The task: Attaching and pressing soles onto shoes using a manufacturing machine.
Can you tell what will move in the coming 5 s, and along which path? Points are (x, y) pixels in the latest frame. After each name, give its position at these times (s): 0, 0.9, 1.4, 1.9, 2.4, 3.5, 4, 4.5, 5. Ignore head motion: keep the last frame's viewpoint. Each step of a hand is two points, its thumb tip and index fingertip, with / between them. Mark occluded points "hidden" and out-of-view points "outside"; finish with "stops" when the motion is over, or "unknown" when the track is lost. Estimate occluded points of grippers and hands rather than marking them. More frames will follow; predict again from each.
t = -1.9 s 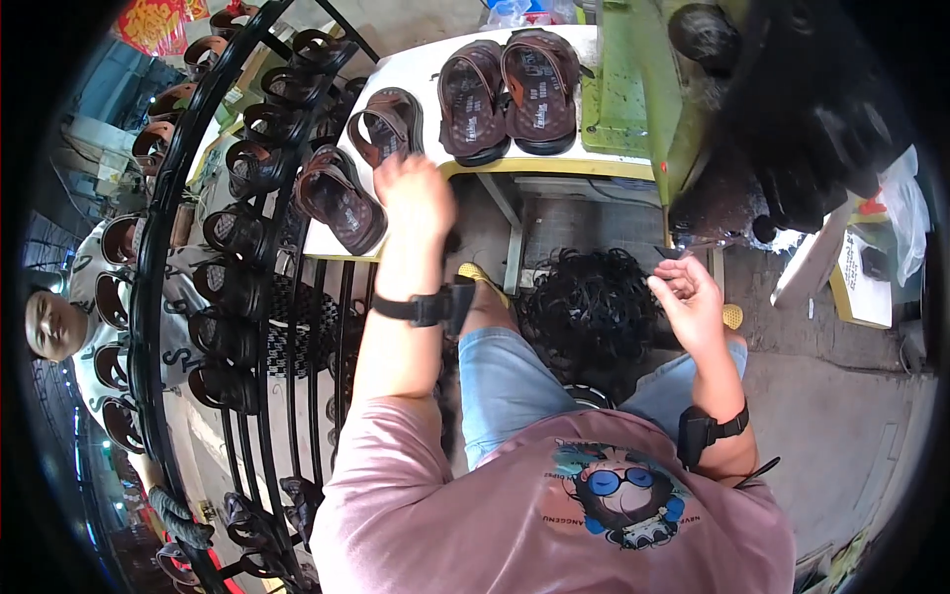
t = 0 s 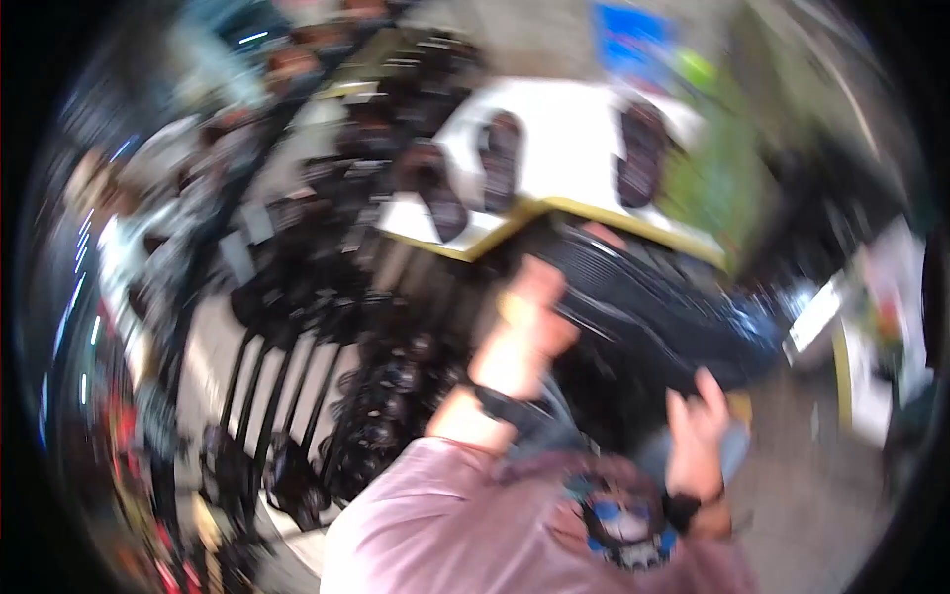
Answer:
brown sandal with black sole: (653, 309) (722, 376) (733, 372) (694, 351) (711, 353) (585, 150) stops
brown sandal with black sole: (641, 153) (641, 153) (641, 153) (641, 153) (641, 153) (641, 153) (634, 248) (701, 407) (753, 386)
left hand: (540, 278)/(586, 254) (691, 380)/(696, 337) (678, 371)/(679, 331) (558, 284)/(588, 265) (702, 356)/(695, 328) (599, 209)/(603, 186) (645, 314)/(641, 292) (698, 414)/(704, 378) (719, 390)/(726, 362)
right hand: (672, 392)/(691, 367) (717, 351)/(733, 337) (635, 476)/(653, 452) (695, 382)/(714, 356) (659, 380)/(697, 345) (700, 368)/(711, 350) (672, 371)/(695, 331) (705, 409)/(747, 379) (778, 474)/(781, 423)

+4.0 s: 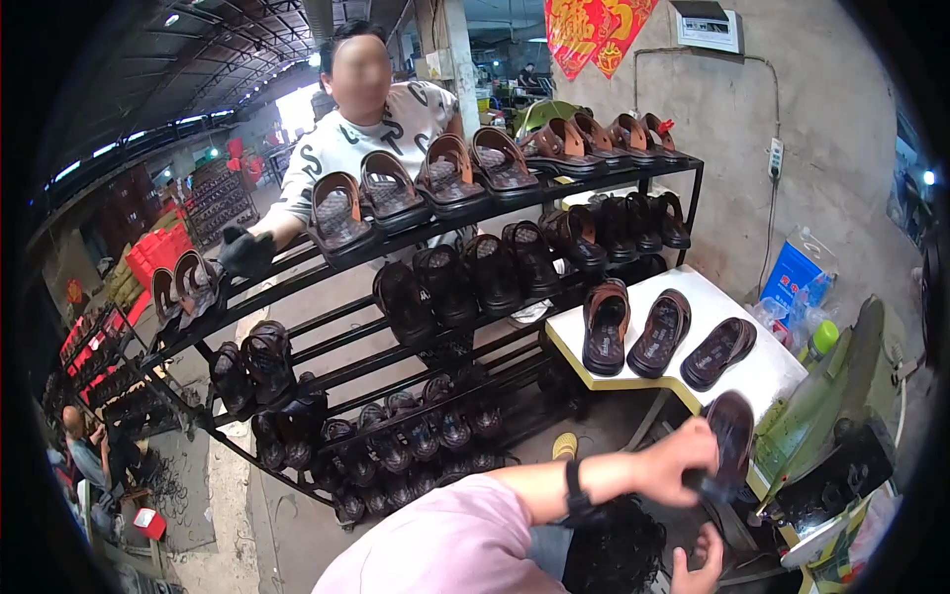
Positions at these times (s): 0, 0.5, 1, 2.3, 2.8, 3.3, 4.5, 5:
brown sandal with black sole: (726, 443) (698, 574) (730, 580) (717, 547) (729, 553) (720, 544) (731, 554) (734, 437)
left hand: (698, 494)/(707, 476) (688, 582)/(705, 561) (715, 570)/(728, 555) (671, 565)/(689, 524) (693, 555)/(717, 532) (674, 494)/(696, 481) (705, 549)/(718, 529) (730, 468)/(743, 434)
right hand: (681, 549)/(716, 527) (691, 584)/(734, 574) outside (722, 558)/(760, 553) outside/(680, 588) (700, 578)/(720, 559) (719, 573)/(756, 552) (705, 542)/(727, 551)

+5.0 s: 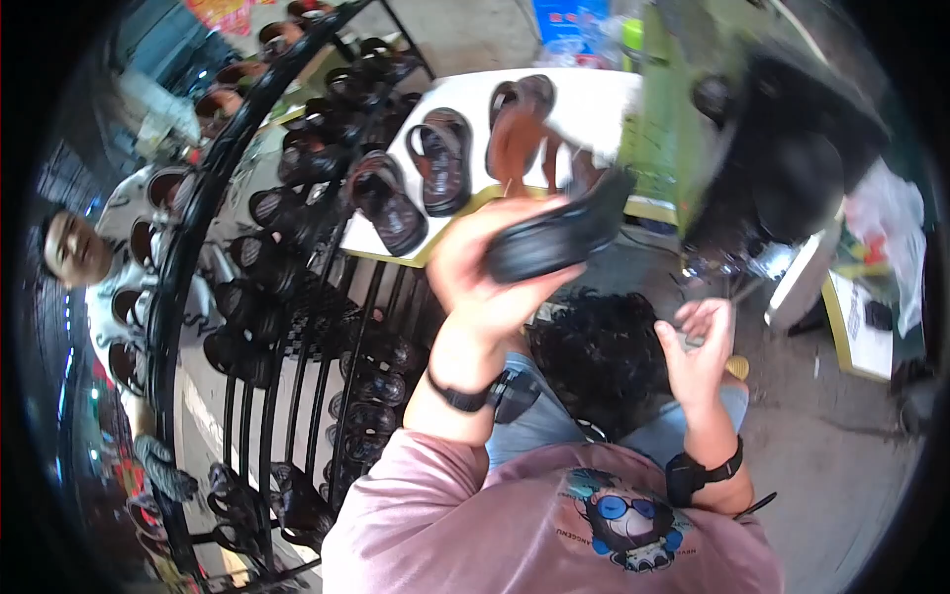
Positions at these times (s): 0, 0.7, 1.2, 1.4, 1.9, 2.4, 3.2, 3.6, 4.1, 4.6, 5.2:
brown sandal with black sole: (442, 160) (452, 163) (396, 387) (360, 399) (345, 387) (328, 373) (328, 373) (328, 373) hidden hidden hidden
brown sandal with black sole: (386, 200) (385, 185) (347, 402) (320, 427) (313, 421) (303, 413) (303, 413) (303, 413) hidden hidden hidden
brown sandal with black sole: (522, 104) (528, 132) (449, 343) (375, 353) (365, 340) (356, 329) (356, 329) (356, 329) hidden hidden hidden
brown sandal with black sole: (552, 215) (574, 112) (496, 289) (403, 303) (384, 299) (366, 295) (366, 295) (366, 295) hidden hidden hidden
brown sandal with black sole: hidden hidden hidden hidden hidden hidden hidden hidden hidden (423, 447) (389, 232)
brown sandal with black sole: hidden hidden hidden hidden hidden hidden hidden hidden hidden (433, 418) (430, 191)
brown sandal with black sole: hidden hidden hidden hidden hidden hidden hidden hidden hidden (444, 379) (530, 186)
brown sandal with black sole: hidden hidden hidden hidden hidden hidden hidden hidden hidden (446, 342) (575, 145)
left hand: (591, 244)/(566, 200) (434, 158)/(426, 160) (383, 403)/(366, 392) (336, 405)/(335, 406) (354, 341)/(350, 339) unknown
right hand: (656, 321)/(691, 314) (549, 126)/(561, 115) (480, 325)/(503, 324) (395, 332)/(414, 318) (388, 291)/(377, 260) (361, 321)/(357, 288) (367, 357)/(362, 324) (393, 369)/(392, 359) (415, 374)/(419, 360) (431, 356)/(440, 351) (552, 181)/(564, 166)

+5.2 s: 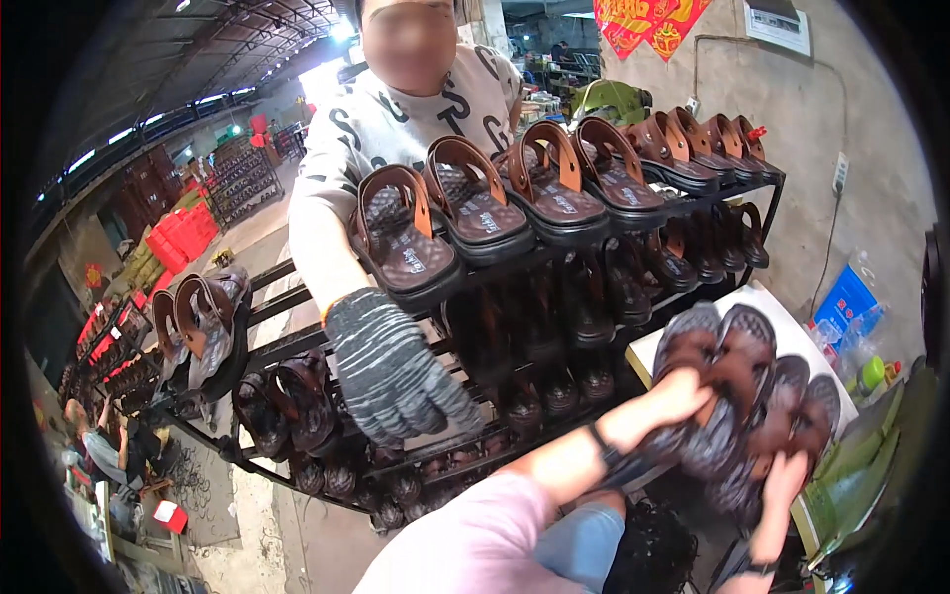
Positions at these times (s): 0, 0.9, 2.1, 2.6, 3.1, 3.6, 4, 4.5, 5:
brown sandal with black sole: (680, 379) (702, 362) stops
brown sandal with black sole: (732, 386) (743, 371) stops
brown sandal with black sole: (762, 434) (774, 411) stops
left hand: (703, 393)/(702, 381) (765, 416)/(763, 398) outside (175, 529)/(199, 543) (181, 505)/(197, 522) (181, 502)/(193, 504) (179, 473)/(205, 483) (186, 471)/(224, 485) (212, 583)/(227, 577)
right hand: (777, 446)/(788, 441) (665, 512)/(694, 494) (575, 550)/(551, 544) (417, 493)/(409, 484) (418, 497)/(417, 489) (411, 510)/(400, 496) (413, 521)/(423, 490) (460, 518)/(455, 507) (484, 547)/(475, 539)

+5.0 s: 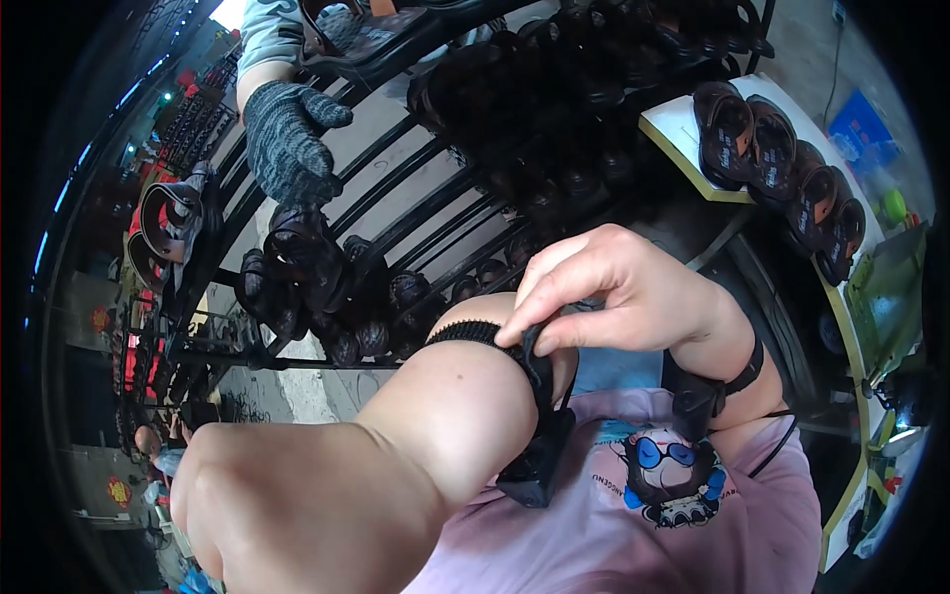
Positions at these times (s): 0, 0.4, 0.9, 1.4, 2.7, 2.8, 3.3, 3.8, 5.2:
left hand: (232, 536)/(243, 517) outside/(428, 31) (723, 64)/(707, 69) (706, 121)/(690, 124) (683, 76)/(693, 87) (683, 83)/(690, 93) (744, 132)/(733, 142) (731, 78)/(738, 87) (777, 148)/(782, 166)
right hand: (540, 348)/(527, 338) (573, 231)/(543, 224) (611, 249)/(631, 183) (620, 263)/(651, 246) (667, 257)/(691, 215) (674, 260)/(699, 218) (685, 270)/(711, 228) (704, 283)/(714, 248) (701, 330)/(705, 312)

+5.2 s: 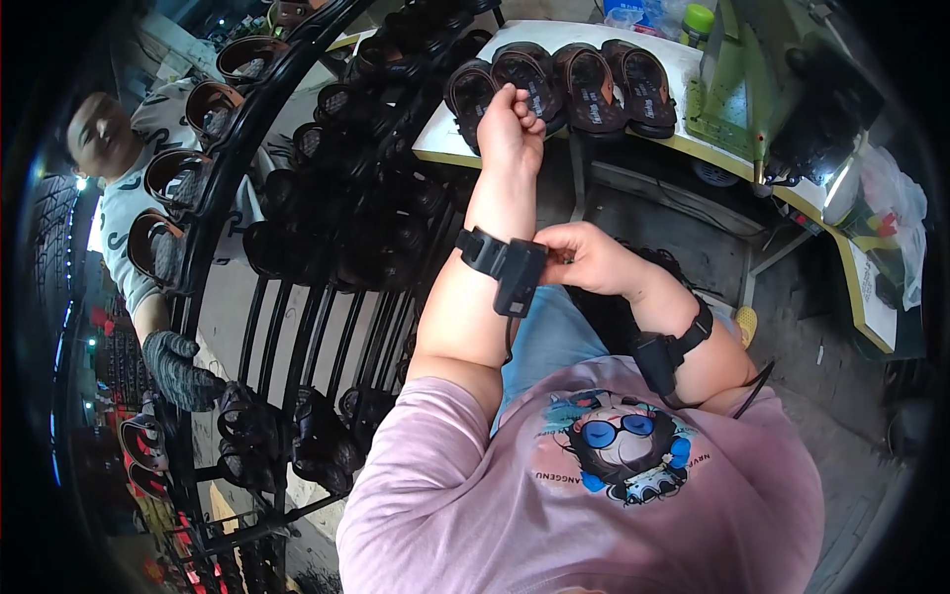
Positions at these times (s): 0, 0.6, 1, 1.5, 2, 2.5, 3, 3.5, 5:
brown sandal with black sole: (472, 101) (472, 101) (467, 122) (725, 241) (785, 250) (787, 246) (716, 208) (732, 215) (717, 220)
left hand: (509, 84)/(520, 95) (588, 86)/(595, 98) (482, 184)/(473, 153) (710, 283)/(716, 222) (758, 281)/(764, 250) (756, 247)/(754, 222) (606, 157)/(620, 138) (705, 218)/(705, 182) (614, 186)/(635, 173)
right hand: (534, 285)/(526, 270) (606, 236)/(606, 212) (689, 291)/(689, 281) (700, 308)/(720, 232) (761, 291)/(794, 248) (828, 335)/(808, 289) (737, 269)/(742, 236) (704, 241)/(712, 215) (738, 254)/(739, 226)

